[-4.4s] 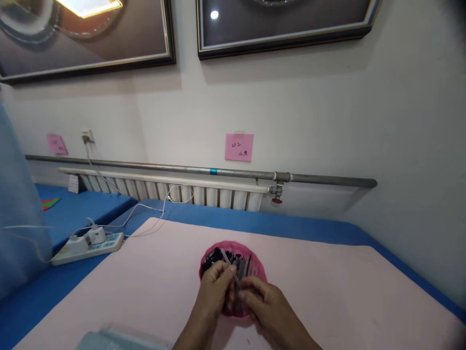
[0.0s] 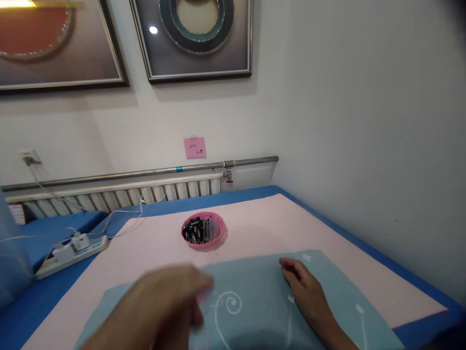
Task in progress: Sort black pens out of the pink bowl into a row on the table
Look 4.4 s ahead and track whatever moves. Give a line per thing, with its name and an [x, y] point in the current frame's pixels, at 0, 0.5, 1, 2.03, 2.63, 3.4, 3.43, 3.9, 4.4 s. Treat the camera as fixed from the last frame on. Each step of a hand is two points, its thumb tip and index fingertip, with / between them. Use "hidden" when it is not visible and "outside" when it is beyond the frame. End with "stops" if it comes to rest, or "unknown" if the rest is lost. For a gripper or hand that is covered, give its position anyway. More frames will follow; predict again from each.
pink bowl of pens: [203, 230] [205, 229] [204, 224] [200, 199] stops
right hand: [280, 263]/[279, 258] [281, 265]/[278, 261] [243, 205]/[237, 212] [245, 185]/[240, 197] [228, 205]/[227, 208] [211, 223]/[210, 223] [211, 223]/[210, 223] [211, 225]/[210, 224] [205, 218]/[204, 221]

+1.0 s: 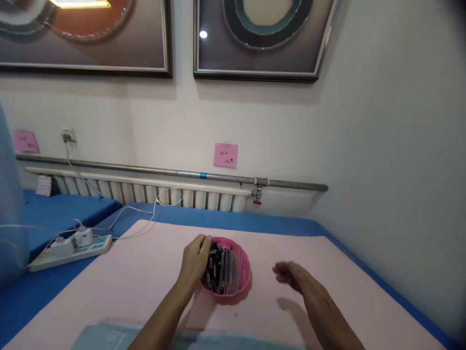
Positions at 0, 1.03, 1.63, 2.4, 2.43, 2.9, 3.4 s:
pink bowl of pens: [225, 268] [237, 248] stops
left hand: [210, 237]/[211, 249] [191, 220]/[194, 245] [208, 237]/[208, 245] [207, 251]/[208, 253] [209, 251]/[210, 253] [222, 271]/[221, 278] [228, 264]/[229, 273]
right hand: [293, 264]/[279, 268] [289, 223]/[277, 237] [257, 240]/[254, 243] [230, 260]/[229, 258] [230, 260]/[229, 258] [230, 261]/[229, 258] [226, 255]/[225, 258]

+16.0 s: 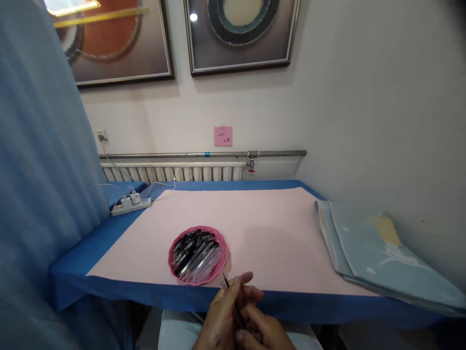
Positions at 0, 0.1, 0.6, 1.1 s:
thin black pen refill: hidden hidden [232, 290] [255, 293]
left hand: [236, 272]/[246, 272] [237, 274]/[247, 274] [235, 289]/[238, 300] [233, 294]/[242, 298]
right hand: [239, 336]/[236, 328] [239, 330]/[237, 326] [236, 321]/[232, 323] [249, 293]/[252, 306]

